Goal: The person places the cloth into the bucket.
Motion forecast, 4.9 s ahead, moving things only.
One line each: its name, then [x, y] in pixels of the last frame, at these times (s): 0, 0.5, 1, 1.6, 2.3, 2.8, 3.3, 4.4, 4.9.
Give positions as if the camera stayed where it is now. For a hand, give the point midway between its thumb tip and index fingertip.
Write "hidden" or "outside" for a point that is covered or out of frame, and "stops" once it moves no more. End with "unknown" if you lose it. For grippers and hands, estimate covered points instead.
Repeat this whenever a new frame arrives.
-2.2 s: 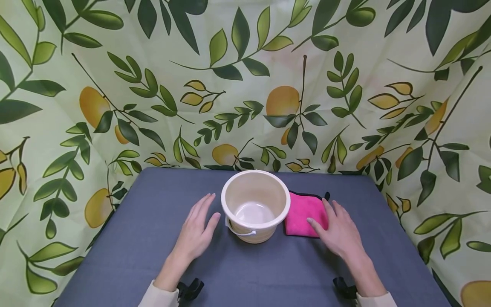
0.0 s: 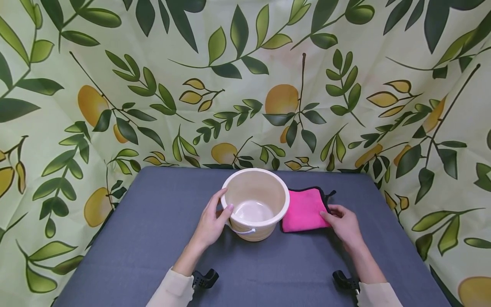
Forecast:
pink cloth with black trim: [305, 210] [309, 203] [311, 195] [314, 182] [297, 174] [277, 177] [266, 181] [251, 195] [256, 204]
right hand: [327, 210] [329, 200] [335, 190] [340, 174] [322, 165] [300, 167] [287, 173] [265, 182] [261, 189]

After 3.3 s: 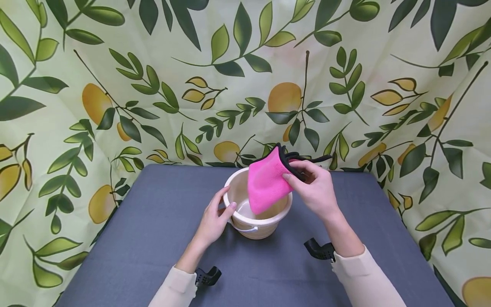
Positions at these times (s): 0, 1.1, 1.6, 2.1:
pink cloth with black trim: [269, 180] [254, 193] [258, 202] [259, 201]
right hand: [289, 172] [268, 181] [264, 187] [277, 184]

